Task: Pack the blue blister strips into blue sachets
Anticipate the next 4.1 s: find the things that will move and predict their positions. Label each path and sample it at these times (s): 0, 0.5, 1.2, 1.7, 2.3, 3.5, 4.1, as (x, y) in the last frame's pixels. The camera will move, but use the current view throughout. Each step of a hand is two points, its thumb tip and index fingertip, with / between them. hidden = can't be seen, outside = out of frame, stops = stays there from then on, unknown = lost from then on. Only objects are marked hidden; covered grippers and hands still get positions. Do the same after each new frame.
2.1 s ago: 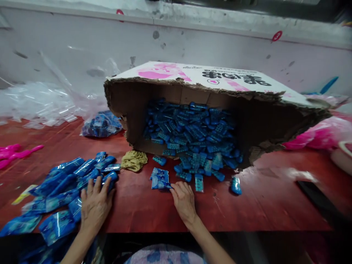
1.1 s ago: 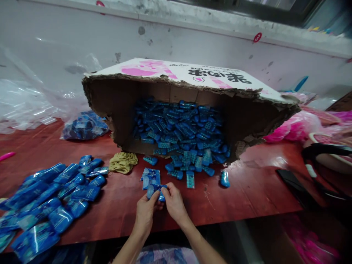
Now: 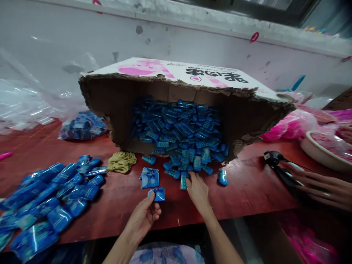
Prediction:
blue blister strip: (184, 180) (184, 180) (181, 186) (179, 189) (174, 195) (163, 198) (163, 198)
left hand: (156, 193)/(155, 198) (159, 199)/(159, 200) (153, 194)/(155, 200) (151, 192)/(154, 201) (152, 191)/(155, 198) (154, 187)/(154, 187) (157, 190)/(159, 189)
right hand: (189, 178)/(189, 174) (161, 192)/(162, 184) (185, 184)/(178, 176) (179, 188)/(180, 188) (175, 193)/(174, 190) (166, 202)/(163, 189) (166, 208)/(167, 186)

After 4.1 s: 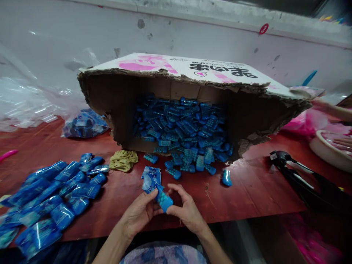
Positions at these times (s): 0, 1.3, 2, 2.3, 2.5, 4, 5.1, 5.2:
blue sachet: (155, 190) (161, 196) (50, 214) stops
blue sachet: hidden hidden (151, 178) (151, 176) (150, 183) (156, 191) (150, 190) (150, 190)
blue blister strip: (173, 172) (173, 172) (173, 172) (173, 172) (173, 172) (169, 175) (166, 193) (166, 193)
left hand: (158, 191)/(160, 190) (164, 201)/(171, 197) (82, 192)/(88, 188) (139, 195)/(136, 192) (152, 191)/(149, 190) (151, 192)/(153, 197) (148, 188)/(150, 189) (147, 188)/(149, 188)
right hand: (167, 210)/(169, 187) (162, 214)/(169, 179) (157, 183)/(155, 181) (158, 183)/(156, 184) (159, 189)/(156, 186) (172, 181)/(172, 176) (172, 195)/(169, 189) (172, 194)/(168, 189)

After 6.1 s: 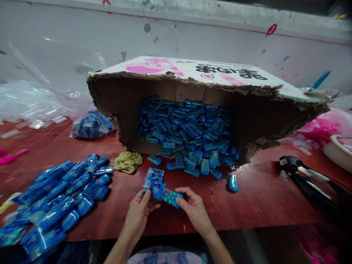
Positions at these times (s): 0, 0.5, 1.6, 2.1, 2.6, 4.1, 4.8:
blue sachet: (156, 191) (158, 192) (166, 201) (164, 196) stops
blue blister strip: (173, 198) (173, 201) (168, 214) (169, 205) (171, 202) (169, 207) (170, 206)
left hand: (153, 191)/(153, 190) (155, 192)/(155, 191) (165, 201)/(170, 201) (163, 197)/(164, 194) (159, 193)/(156, 184) (167, 193)/(168, 194) (167, 195)/(170, 198)
right hand: (177, 198)/(175, 191) (175, 199)/(174, 192) (167, 227)/(170, 184) (172, 208)/(172, 191) (171, 201)/(172, 198) (171, 211)/(176, 180) (171, 206)/(176, 181)

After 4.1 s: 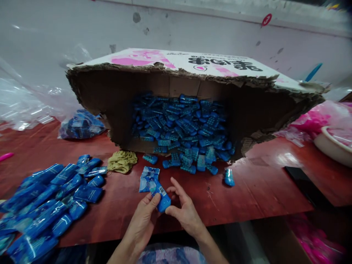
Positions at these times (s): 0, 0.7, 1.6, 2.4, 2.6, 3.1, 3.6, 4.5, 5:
blue sachet: (160, 197) (158, 197) (68, 199) stops
blue sachet: hidden hidden (148, 180) (156, 192) (159, 193) (156, 199) (154, 199) (151, 197) (152, 196)
blue blister strip: (188, 168) (188, 168) (188, 168) (188, 168) (188, 168) (180, 174) (176, 180) (169, 200) (167, 204)
left hand: (162, 192)/(164, 193) (162, 194)/(165, 196) (142, 194)/(140, 192) (159, 189)/(158, 190) (159, 191)/(159, 194) (153, 194)/(154, 206) (149, 194)/(152, 206) (147, 191)/(152, 203) (145, 188)/(149, 198)
right hand: (167, 210)/(171, 179) (166, 205)/(172, 179) (157, 186)/(153, 187) (164, 188)/(165, 196) (165, 188)/(166, 198) (180, 181)/(177, 176) (184, 188)/(174, 175) (172, 210)/(167, 197) (168, 214)/(165, 199)

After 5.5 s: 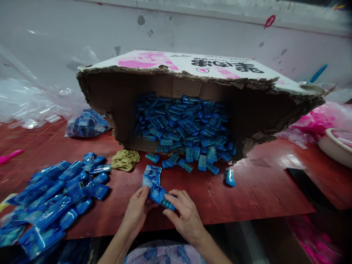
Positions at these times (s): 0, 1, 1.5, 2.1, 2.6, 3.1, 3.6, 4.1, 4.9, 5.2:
blue sachet: (156, 193) (162, 198) (162, 198) (86, 181) (79, 182) stops
blue sachet: hidden hidden hidden (151, 180) (152, 185) (157, 196) (160, 198) (160, 199) (158, 196) (157, 195)
blue blister strip: (185, 166) (185, 166) (185, 166) (185, 166) (185, 166) (185, 166) (184, 167) (182, 168) (175, 190) (174, 191)
left hand: (151, 187)/(152, 190) (162, 201)/(168, 196) (164, 199)/(167, 195) (82, 193)/(104, 182) (155, 191)/(153, 191) (161, 191)/(160, 194) (161, 193)/(160, 196) (158, 193)/(159, 201) (155, 193)/(157, 200) (154, 192)/(157, 199)
right hand: (167, 210)/(165, 196) (166, 223)/(167, 183) (168, 210)/(167, 183) (159, 190)/(156, 184) (161, 191)/(157, 190) (165, 190)/(164, 197) (174, 177)/(176, 170) (183, 170)/(181, 163) (180, 194)/(181, 180) (179, 196)/(182, 182)

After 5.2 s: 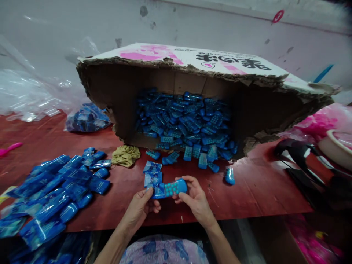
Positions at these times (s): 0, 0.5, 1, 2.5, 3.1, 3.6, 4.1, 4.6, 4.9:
blue sachet: (158, 191) (157, 191) (156, 189) (165, 195) (164, 192) (98, 170) (106, 167) stops
blue blister strip: (175, 188) (176, 188) (174, 192) (170, 203) (170, 198) hidden hidden hidden hidden
blue sachet: hidden hidden hidden hidden hidden (152, 178) (153, 182) (162, 185) (170, 189)
left hand: (155, 188)/(157, 195) (155, 188)/(157, 196) (154, 187)/(157, 193) (166, 195)/(169, 194) (166, 193)/(170, 193) (90, 185)/(107, 175) (157, 188)/(156, 187) (166, 186)/(163, 186) (172, 192)/(171, 193)
right hand: (180, 193)/(183, 179) (179, 194)/(185, 183) (176, 200)/(183, 186) (169, 214)/(173, 177) (167, 204)/(169, 181) (160, 182)/(157, 178) (161, 189)/(158, 183) (168, 184)/(167, 191) (177, 185)/(177, 193)

